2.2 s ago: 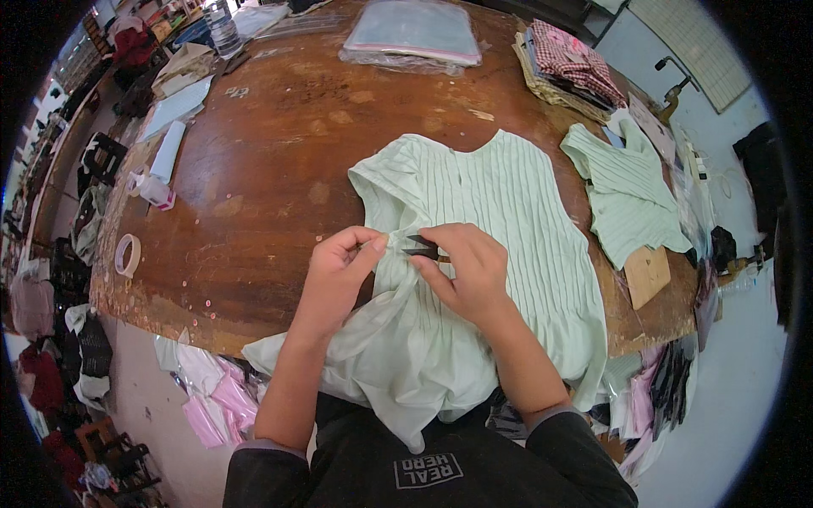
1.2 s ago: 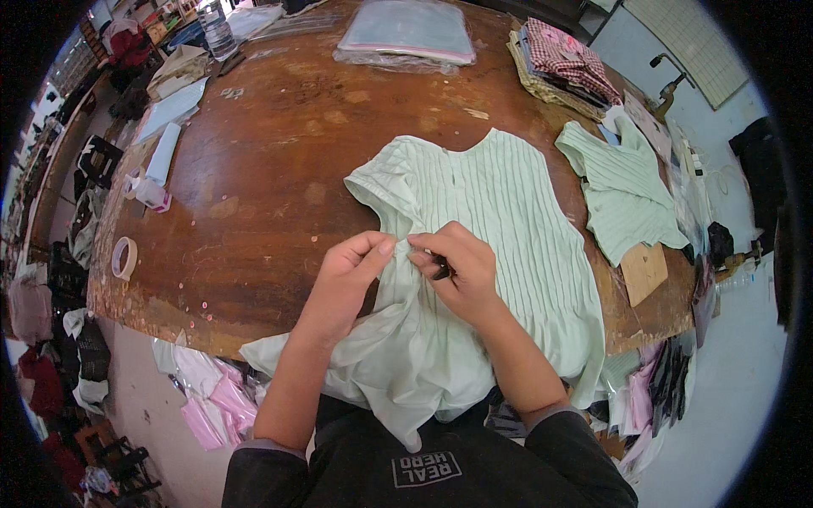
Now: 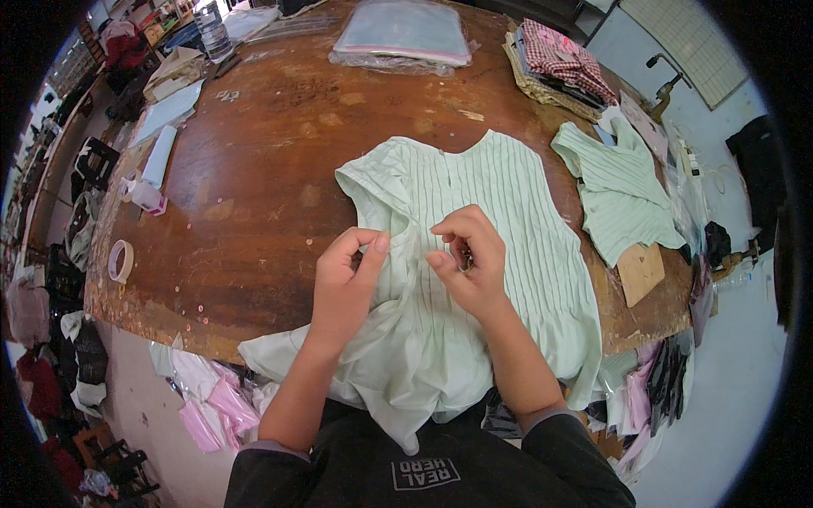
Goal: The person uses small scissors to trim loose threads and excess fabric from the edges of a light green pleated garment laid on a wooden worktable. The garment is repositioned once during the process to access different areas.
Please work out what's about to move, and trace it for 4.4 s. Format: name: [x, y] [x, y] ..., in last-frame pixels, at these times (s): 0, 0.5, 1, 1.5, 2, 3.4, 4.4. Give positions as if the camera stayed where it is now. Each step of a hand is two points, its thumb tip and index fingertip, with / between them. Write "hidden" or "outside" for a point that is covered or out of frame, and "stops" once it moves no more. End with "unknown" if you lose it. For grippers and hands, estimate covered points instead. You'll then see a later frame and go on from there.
light green pleated blouse: [445, 292] [439, 296] [441, 289] [433, 294] [433, 295] [437, 306] [439, 313]
small black thread snips: [465, 257] [451, 261] [443, 236] [424, 251] [427, 252] [446, 256] [448, 280]
left hand: [385, 240]/[387, 248] [398, 245]/[396, 249] [386, 236]/[387, 248] [396, 242]/[391, 248] [397, 242]/[396, 253] [405, 261]/[395, 256] [389, 293]/[392, 286]
right hand: [426, 250]/[435, 233] [412, 256]/[424, 251] [426, 254]/[438, 227] [419, 262]/[427, 243] [420, 260]/[428, 245] [421, 269]/[430, 249] [423, 282]/[425, 262]

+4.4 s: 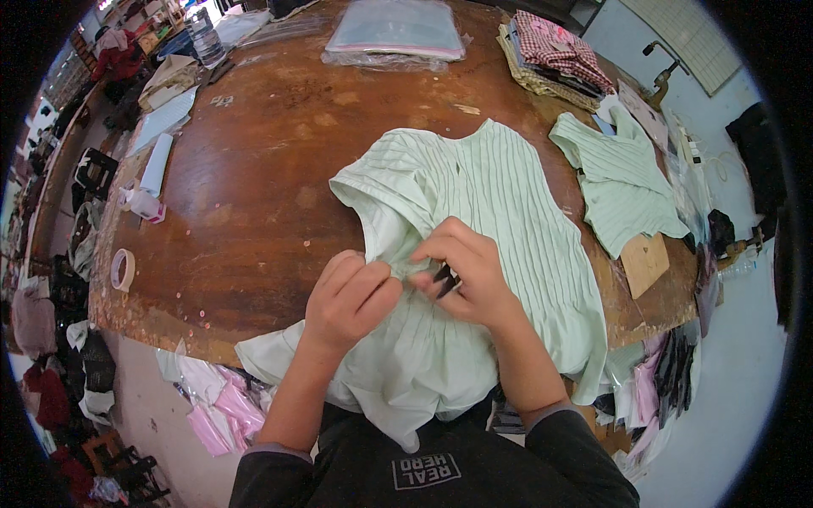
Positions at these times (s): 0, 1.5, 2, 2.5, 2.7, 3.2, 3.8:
light green pleated blouse: [438, 311] [424, 305] [420, 308] [419, 311] [419, 311] [423, 325] [428, 303]
small black thread snips: [446, 278] [420, 273] [410, 278] [404, 282] [404, 282] [430, 303] [449, 277]
left hand: [387, 292]/[389, 286] [383, 293]/[376, 291] [385, 296]/[375, 294] [386, 294]/[372, 297] [386, 296]/[375, 295] [388, 303]/[382, 310] [394, 307]/[388, 322]
right hand: [421, 281]/[422, 260] [427, 287]/[424, 261] [420, 291]/[418, 270] [413, 292]/[411, 272] [415, 294]/[412, 274] [414, 306]/[403, 284] [431, 292]/[436, 268]

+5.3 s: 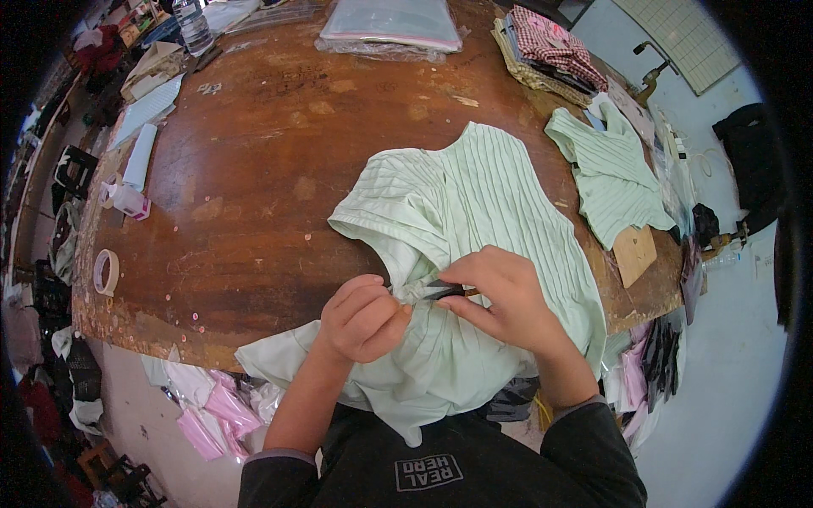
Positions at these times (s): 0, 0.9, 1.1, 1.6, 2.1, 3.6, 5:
light green pleated blouse: [445, 315] [442, 322] [442, 322] [443, 323] [444, 310] [463, 289] [461, 311]
small black thread snips: [447, 290] [433, 292] [432, 291] [434, 290] [456, 281] [502, 264] [457, 284]
left hand: [402, 304]/[400, 316] [405, 301]/[405, 309] [406, 302]/[404, 308] [408, 304]/[405, 311] [409, 302]/[406, 310] [412, 312]/[410, 323] [415, 315]/[418, 326]
right hand: [444, 305]/[448, 281] [441, 304]/[440, 285] [441, 303]/[443, 286] [441, 303]/[443, 285] [441, 296]/[450, 273] [460, 269]/[466, 261] [452, 298]/[453, 284]

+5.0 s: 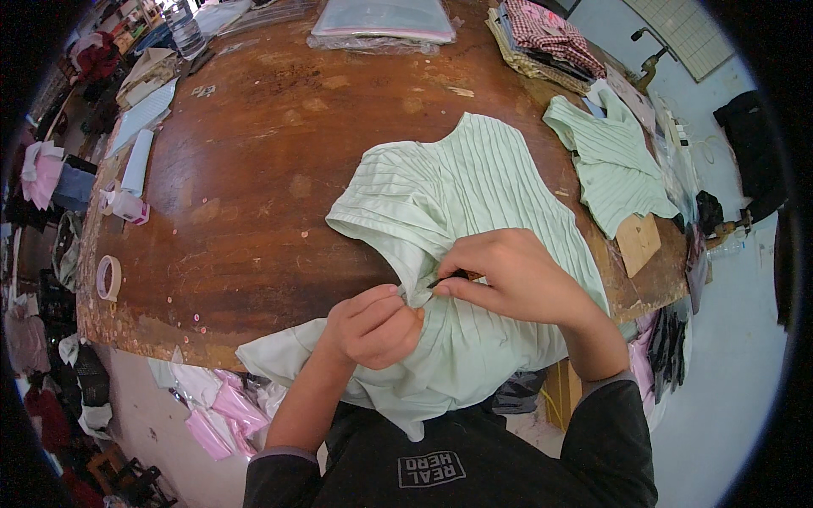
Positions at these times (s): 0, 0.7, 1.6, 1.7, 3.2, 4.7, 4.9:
light green pleated blouse: [460, 305] [459, 301] [448, 321] [449, 322] [465, 303] [498, 247] [470, 278]
small black thread snips: [455, 277] [468, 265] [459, 293] [459, 291] [443, 277] [432, 300] [519, 226]
left hand: [414, 309]/[416, 321] [413, 310]/[414, 319] [409, 305]/[418, 305] [410, 305]/[417, 305] [412, 303]/[418, 311] [410, 307]/[409, 322] [408, 306]/[408, 318]
right hand: [450, 292]/[451, 278] [431, 277]/[432, 276] [451, 312]/[456, 275] [452, 309]/[457, 273] [449, 297]/[443, 275] [431, 300]/[421, 287] [473, 248]/[462, 220]

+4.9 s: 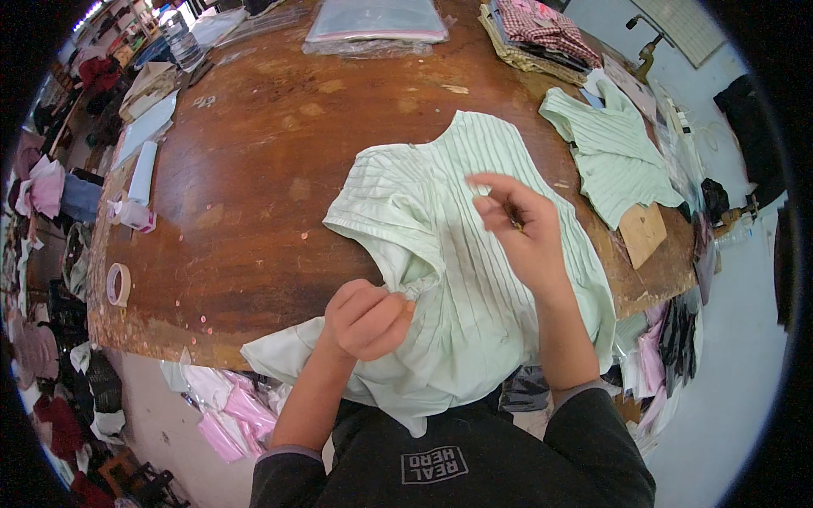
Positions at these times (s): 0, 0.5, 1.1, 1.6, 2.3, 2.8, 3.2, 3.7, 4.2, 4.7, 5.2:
light green pleated blouse: [467, 273] [456, 279] [464, 271] [459, 294] [485, 246] [469, 271] [470, 267] [425, 246] [414, 237] [420, 229] [456, 212]
small black thread snips: [514, 218] [510, 277] [518, 256] [474, 274] [446, 276] [521, 194] [515, 194] [504, 262] [487, 226] [492, 195] [424, 227]
left hand: [407, 302]/[406, 313] [405, 303]/[402, 314] [405, 302]/[399, 312] [400, 288]/[392, 294] [362, 256]/[346, 223] [330, 273]/[327, 251] [392, 264]/[386, 240] [247, 255]/[246, 268] [264, 279]/[260, 274] [271, 281]/[278, 263] [411, 317]/[412, 278]
right hand: [469, 243]/[456, 214] [460, 276]/[465, 262] [472, 253]/[476, 254] [444, 268]/[444, 247] [413, 280]/[415, 251] [482, 189]/[484, 180] [473, 188]/[475, 173] [491, 266]/[504, 249] [485, 232]/[494, 221] [483, 197]/[496, 191] [392, 243]/[396, 250]

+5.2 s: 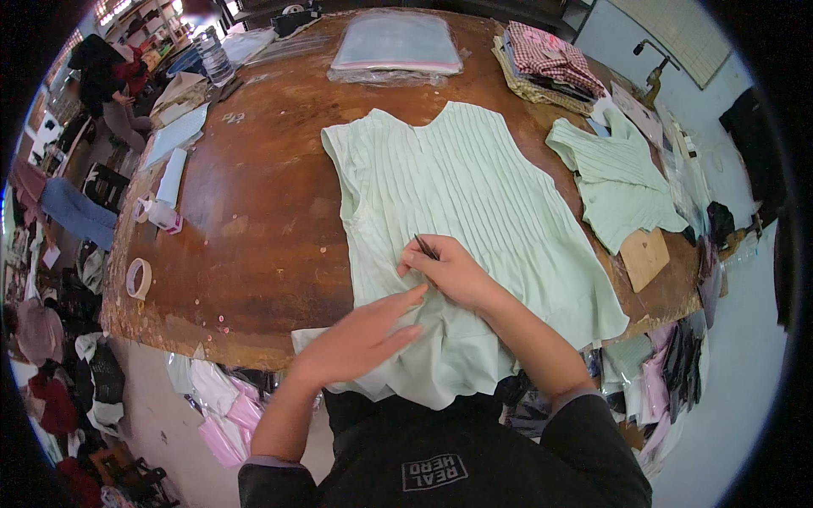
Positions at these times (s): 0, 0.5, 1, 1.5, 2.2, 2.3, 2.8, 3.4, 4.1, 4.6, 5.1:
light green pleated blouse: [457, 235] [456, 246] [448, 230] [409, 172] [379, 182] [377, 190] [369, 218] [374, 215] [408, 233] [412, 253] [417, 251]
small black thread snips: [428, 249] [425, 257] [486, 217] [505, 277] [431, 303] [431, 305] [389, 425] [346, 251] [460, 305] [468, 354] [443, 346]
left hand: [413, 329]/[415, 294] [367, 219]/[366, 208] [380, 87]/[365, 85] [357, 26]/[341, 21] [315, 320]/[311, 319] [294, 324]/[290, 324] [288, 263]/[315, 256] [291, 248]/[314, 233] [353, 286]/[375, 289] [374, 309]/[375, 303] [395, 311]/[382, 295]
right hand: [399, 262]/[402, 269] [400, 266]/[408, 267] [470, 246]/[462, 233] [469, 281]/[471, 246] [410, 308]/[388, 281] [423, 292]/[405, 272] [383, 407]/[377, 401] [326, 258]/[336, 259] [434, 297]/[445, 312] [436, 329]/[439, 312] [420, 338]/[421, 310]

